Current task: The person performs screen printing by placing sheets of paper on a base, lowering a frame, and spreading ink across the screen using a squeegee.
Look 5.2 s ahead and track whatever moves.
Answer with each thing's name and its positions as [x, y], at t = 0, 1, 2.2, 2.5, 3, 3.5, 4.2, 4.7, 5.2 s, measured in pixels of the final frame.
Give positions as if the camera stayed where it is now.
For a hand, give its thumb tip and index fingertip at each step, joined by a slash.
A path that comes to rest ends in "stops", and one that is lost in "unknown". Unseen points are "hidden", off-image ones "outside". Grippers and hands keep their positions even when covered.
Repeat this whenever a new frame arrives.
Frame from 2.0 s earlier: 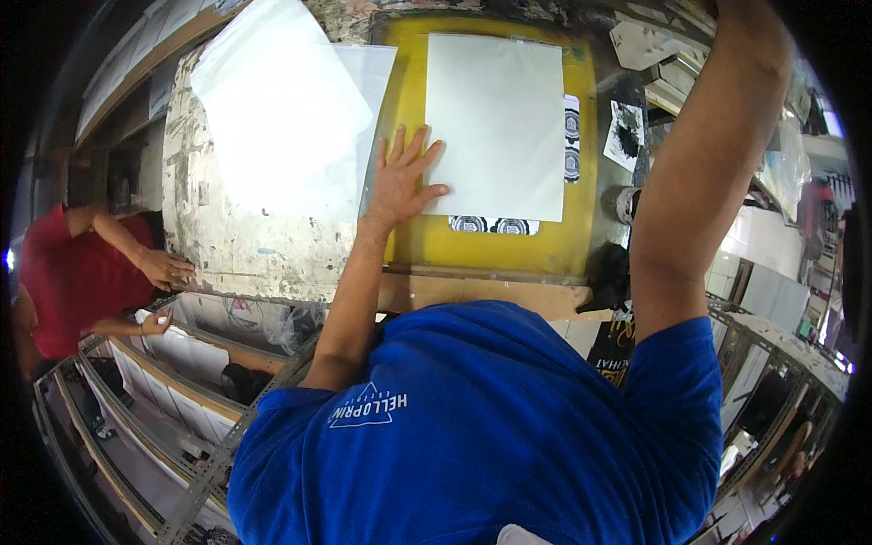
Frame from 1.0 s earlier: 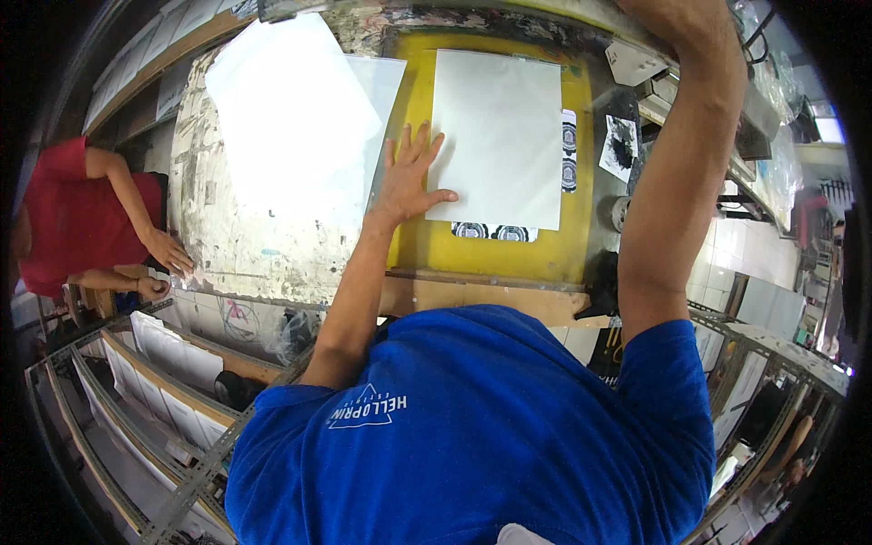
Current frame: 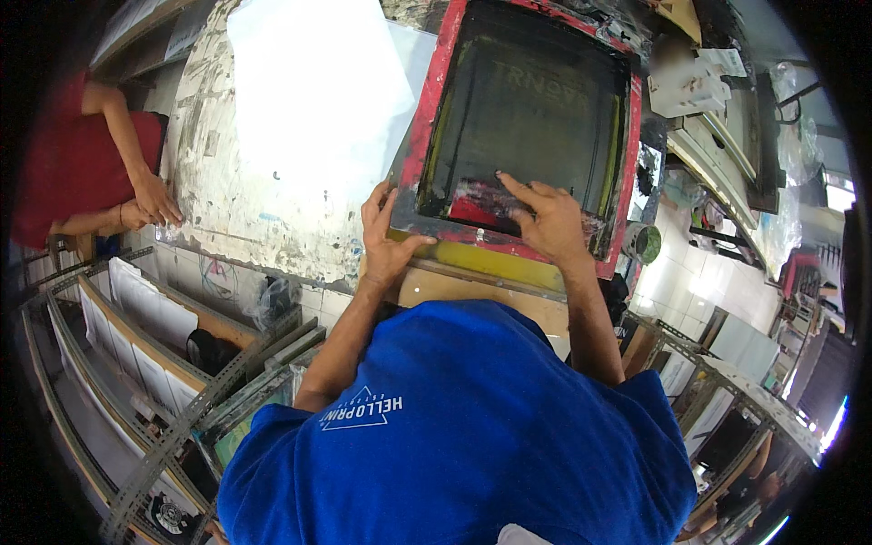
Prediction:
red screen printing frame: [525, 125] [513, 128] [591, 35] outside outside outside [656, 8] hidden hidden
red ink-stained squeegee: [520, 211] [549, 31] [668, 18] outside hidden hidden hidden hidden hidden
white sheet: hidden hidden [587, 144] [533, 138] [521, 98] [301, 150] [192, 188] stops
white sheet: [413, 65] [413, 65] [413, 65] [413, 65] [413, 65] [413, 65] [450, 111] [528, 137] [526, 141]
left hand: [431, 240]/[399, 188] [430, 247]/[400, 196] [444, 33]/[426, 22] [480, 49]/[471, 39] [384, 39]/[382, 38] [195, 172]/[194, 171] [480, 187]/[491, 152] [542, 221]/[564, 191] [540, 229]/[562, 198]
right hand: [514, 220]/[507, 175] [543, 35]/[536, 6] [676, 68]/outside unknown

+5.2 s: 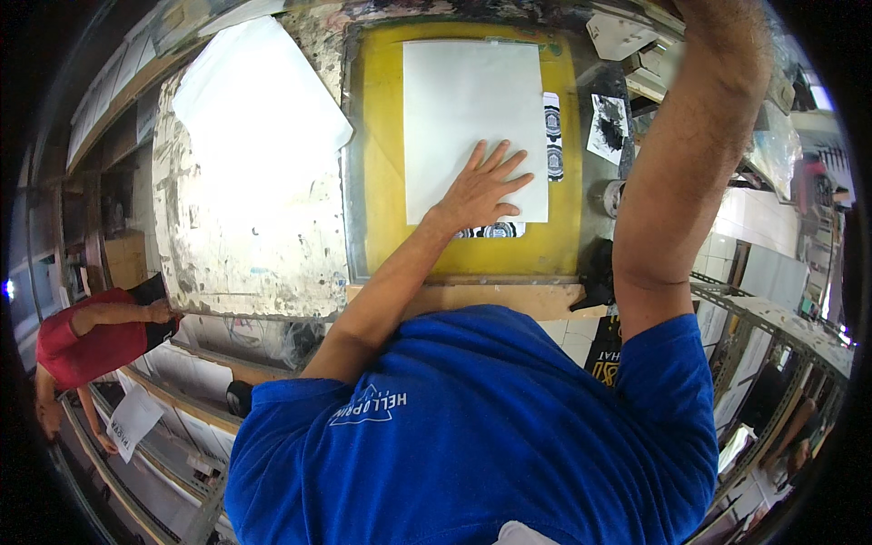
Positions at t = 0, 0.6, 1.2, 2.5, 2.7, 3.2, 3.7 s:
red screen printing frame: hidden [441, 114] [470, 116] [468, 124] [469, 109] [441, 22] outside
red ink-stained squeegee: hidden [456, 144] [484, 182] [492, 51] [468, 138] outside hidden
white sheet: [474, 131] [437, 231] [437, 231] [437, 231] [437, 231] [437, 231] [479, 134]
left hand: [517, 214]/[531, 177] [372, 223]/[290, 165] [403, 255]/[366, 220] [404, 259]/[357, 226] [394, 246]/[337, 216] [277, 102]/[228, 85] [413, 50]/[405, 43]
right hand: outside [486, 177]/[456, 107] [478, 194]/[456, 153] [498, 50]/[492, 7] [485, 149]/[465, 90] outside unknown

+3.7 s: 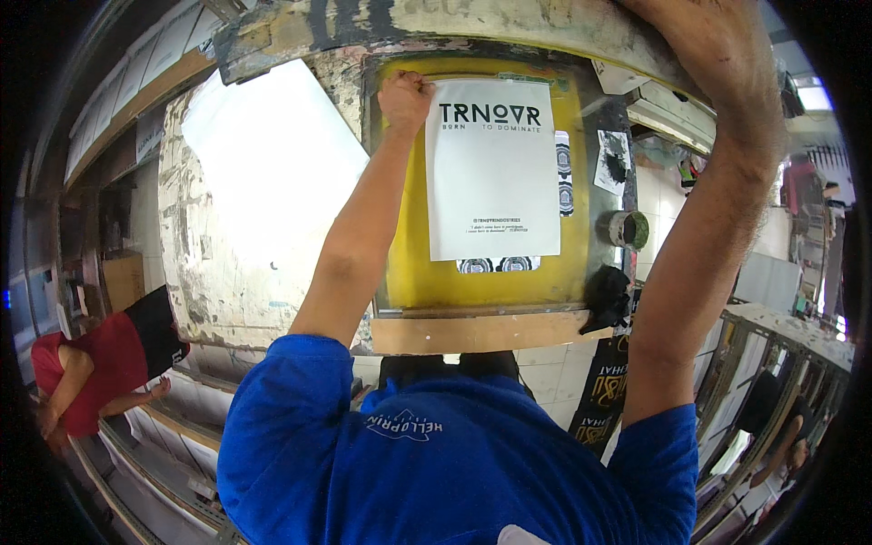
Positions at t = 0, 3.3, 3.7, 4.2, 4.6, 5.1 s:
red screen printing frame: [477, 19] hidden [493, 171] [485, 150] stops
red ink-stained squeegee: hidden hidden [507, 227] [502, 199] [491, 80] [481, 37]
white sheet: [492, 169] [135, 446] hidden hidden hidden hidden
left hand: [426, 84]/[417, 76] [530, 229]/[522, 177] [428, 281]/[363, 231] [425, 288]/[388, 255] [425, 294]/[388, 262] [427, 297]/[383, 263]

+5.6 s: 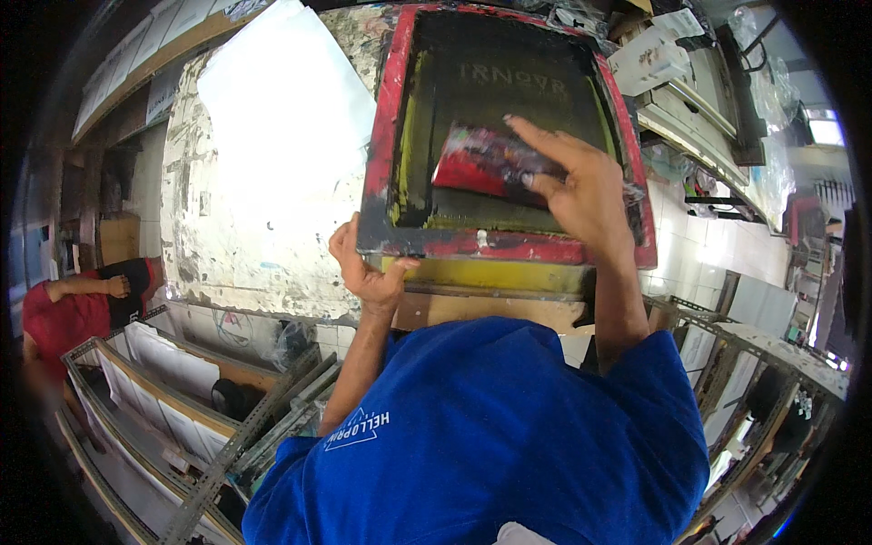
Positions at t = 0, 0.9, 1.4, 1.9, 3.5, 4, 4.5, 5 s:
red screen printing frame: [504, 129] outside outside outside hidden hidden hidden [497, 140]
red ink-stained squeegee: [515, 166] hidden hidden hidden hidden hidden hidden [505, 210]
white sheet: hidden [494, 151] [331, 172] [279, 212] [279, 212] [279, 212] hidden hidden
white sheet: hidden hidden hidden hidden [389, 135] [389, 135] [315, 136] [342, 125]
left hand: [418, 254]/[356, 216] [433, 63]/[428, 62] [226, 184]/[224, 184] [255, 154]/[242, 155] [519, 226]/[531, 196] [518, 228]/[530, 195] [301, 173]/[281, 148] [416, 263]/[368, 209]
right hand: [535, 176]/[515, 117] outside unknown

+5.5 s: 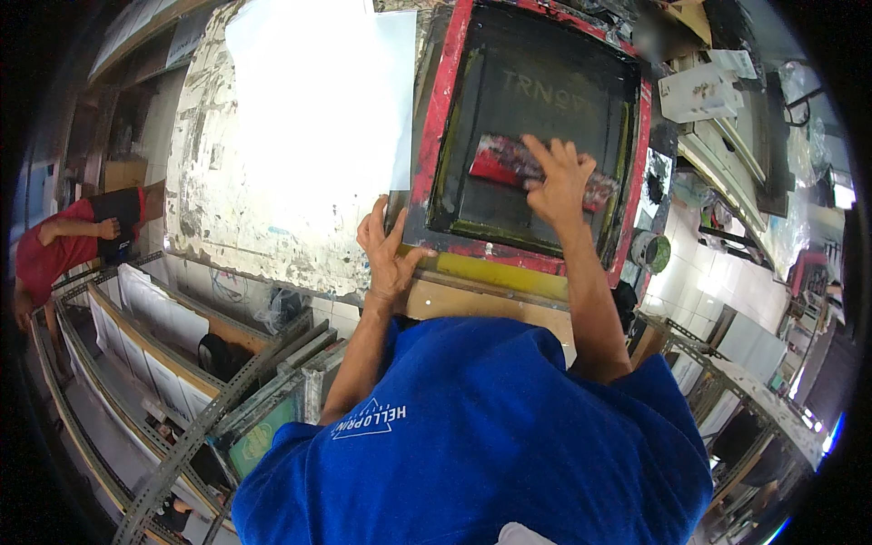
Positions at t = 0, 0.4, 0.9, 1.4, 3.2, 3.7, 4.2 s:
red screen printing frame: [534, 134] [535, 135] [535, 136] [561, 140] hidden [705, 49] hidden
red ink-stained squeegee: [542, 172] [565, 64] [573, 29] [564, 189] hidden hidden hidden
white sheet: [381, 102] [381, 102] [381, 102] [381, 102] [381, 102] [461, 116] [544, 148]
left hand: [433, 253]/[406, 210] [434, 260]/[406, 216] [436, 261]/[400, 214] [437, 247]/[381, 189] [195, 174]/[181, 178] [485, 167]/[490, 131] [563, 217]/[581, 180]
right hand: [533, 184]/[526, 139] [554, 70]/[546, 29] [571, 32]/[567, 3] [585, 206]/[573, 143] unknown

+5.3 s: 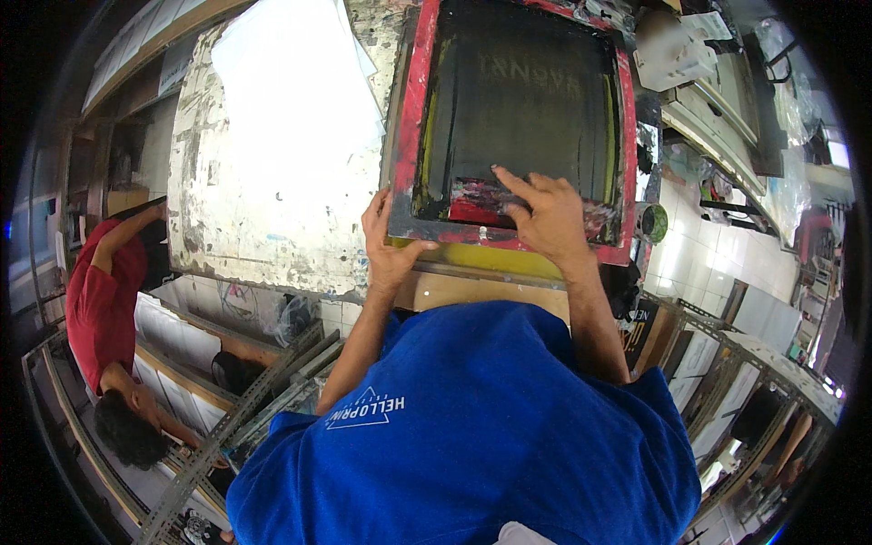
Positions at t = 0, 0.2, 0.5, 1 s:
red ink-stained squeegee: [525, 208] [522, 205] [530, 120] [531, 28]
right hand: [513, 212]/[498, 168] [510, 213]/[495, 166] [521, 128]/[508, 85] [519, 31]/outside

